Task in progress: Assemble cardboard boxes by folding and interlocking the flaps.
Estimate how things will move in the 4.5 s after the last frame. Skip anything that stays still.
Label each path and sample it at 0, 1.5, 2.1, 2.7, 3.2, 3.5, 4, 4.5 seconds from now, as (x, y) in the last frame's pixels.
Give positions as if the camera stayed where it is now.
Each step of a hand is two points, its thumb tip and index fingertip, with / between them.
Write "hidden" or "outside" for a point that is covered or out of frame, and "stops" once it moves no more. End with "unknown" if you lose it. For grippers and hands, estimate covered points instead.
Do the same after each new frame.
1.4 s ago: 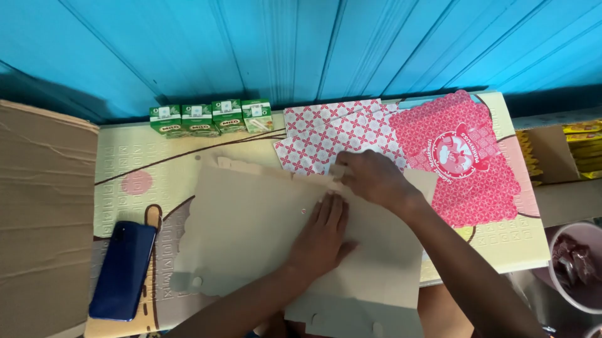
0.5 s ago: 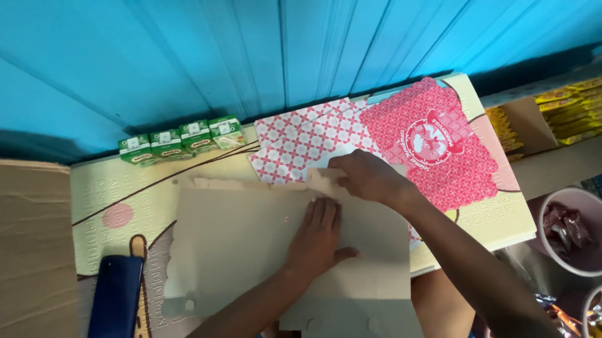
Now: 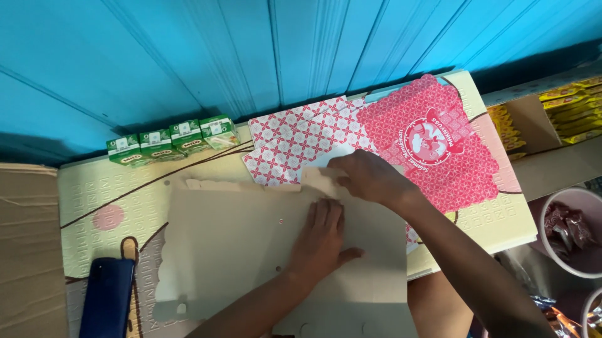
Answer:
flat die-cut cardboard box blank: (285, 253) (285, 249) (286, 248) (290, 253) (443, 238) (514, 238) (402, 215) (345, 188)
left hand: (366, 254)/(336, 203) (384, 263)/(360, 202) (389, 266)/(365, 200) (386, 288)/(373, 223) outside/(420, 301) outside/(432, 289) (397, 309)/(390, 271) (326, 291)/(322, 253)
right hand: (342, 182)/(332, 174) (361, 185)/(355, 187) (361, 185)/(365, 185) (358, 189)/(361, 190) (577, 293)/(574, 282) outside/(599, 329) (413, 304)/(417, 289) (349, 309)/(340, 290)

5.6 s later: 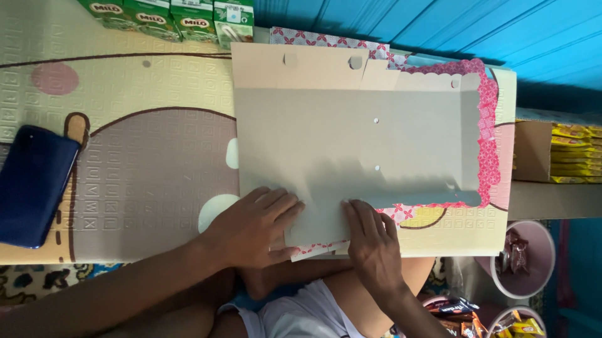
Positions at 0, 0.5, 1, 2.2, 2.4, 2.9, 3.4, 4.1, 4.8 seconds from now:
left hand: (297, 252)/(301, 206) (284, 225)/(297, 211) (282, 219)/(291, 214) (290, 232)/(301, 174) stops
right hand: (365, 225)/(347, 203) (364, 239)/(346, 207) (359, 227)/(339, 207) (334, 234)/(312, 206) (329, 233)/(307, 208) (319, 229)/(293, 208) (301, 217)/(280, 210) (319, 222)/(301, 208) (345, 224)/(321, 207)

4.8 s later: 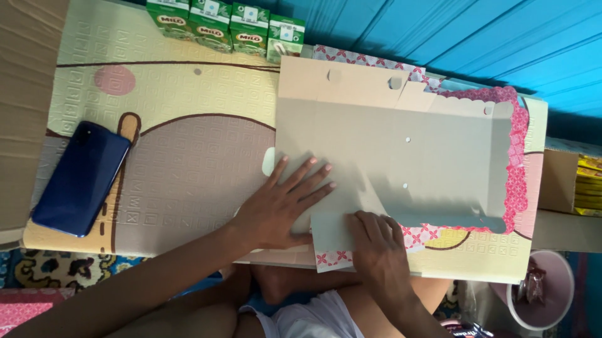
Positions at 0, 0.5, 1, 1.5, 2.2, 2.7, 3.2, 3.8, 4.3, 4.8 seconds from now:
flat die-cut cardboard box blank: (385, 159) (386, 160) (388, 160) (389, 164) (389, 173) stops
left hand: (316, 240)/(335, 185) (315, 240)/(335, 186) (311, 239)/(337, 185) (322, 262)/(337, 196) (361, 262)/(389, 224) (370, 269)/(394, 222) (373, 268)/(391, 221) (361, 268)/(382, 224) (358, 272)/(384, 224) (357, 272)/(380, 224)
right hand: (373, 238)/(351, 220) (369, 234)/(353, 220) (382, 243)/(363, 220) (390, 252)/(369, 226) (387, 269)/(402, 245) (400, 261)/(392, 237) (400, 261)/(391, 238) (400, 260)/(394, 240) (391, 260)/(380, 244) (392, 255)/(371, 242)

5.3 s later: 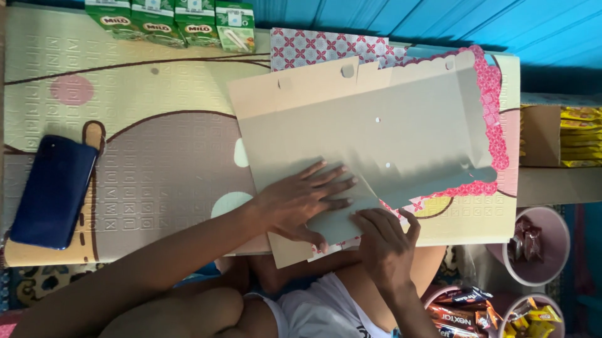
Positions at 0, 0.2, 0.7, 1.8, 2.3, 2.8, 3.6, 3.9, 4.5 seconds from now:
left hand: (326, 255)/(350, 201) (325, 253)/(351, 204) (307, 266)/(333, 203) (302, 266)/(324, 209) (320, 226)/(314, 231) (316, 226)/(317, 222) (339, 224)/(320, 222) (318, 221)/(319, 221) (315, 222)/(318, 230)
right hand: (374, 225)/(353, 219) (372, 233)/(352, 222) (370, 245)/(349, 216) (356, 229)/(333, 219) (344, 225)/(336, 213) (349, 217)/(335, 208) (364, 213)/(346, 207) (373, 212)/(353, 205) (381, 216)/(360, 206)

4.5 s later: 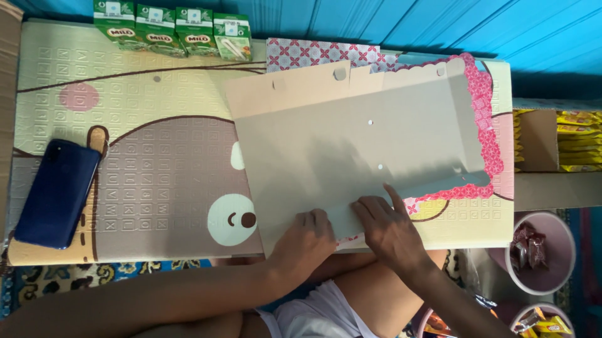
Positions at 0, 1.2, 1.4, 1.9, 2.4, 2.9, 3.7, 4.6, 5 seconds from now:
left hand: (311, 225)/(314, 233) (302, 252)/(305, 192) stops
right hand: (376, 219)/(355, 209) (357, 232)/(335, 216) (346, 226)/(327, 217) (327, 224)/(311, 219) (313, 226)/(299, 224) (318, 227)/(302, 224) (341, 234)/(320, 214) (350, 226)/(336, 215) (364, 217)/(345, 212)

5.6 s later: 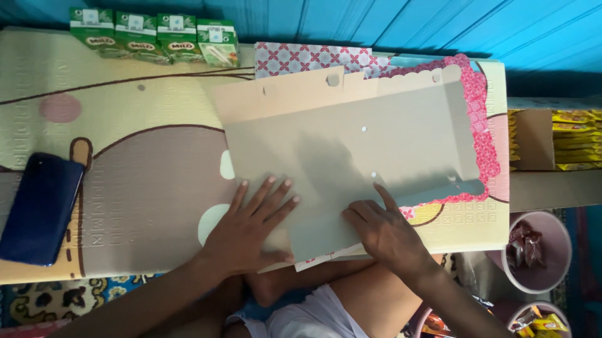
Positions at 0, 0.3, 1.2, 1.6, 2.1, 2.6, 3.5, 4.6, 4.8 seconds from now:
flat die-cut cardboard box blank: (348, 157) (349, 157) (354, 169) (360, 172) (385, 217) (354, 243) (243, 211) stops
left hand: (297, 260)/(299, 199) (297, 261)/(299, 199) (303, 296)/(315, 233) (315, 309)/(331, 247) (312, 332)/(344, 253) outside/(345, 262) (313, 234)/(303, 180) (325, 228)/(303, 172) (325, 227)/(303, 171)
right hand: (370, 222)/(350, 220) (380, 225)/(356, 215) (404, 250)/(439, 230) (369, 270)/(384, 258) (425, 291)/(440, 269) (457, 240)/(449, 213) (327, 150)/(318, 133) (314, 154)/(307, 140) (312, 155)/(306, 139)

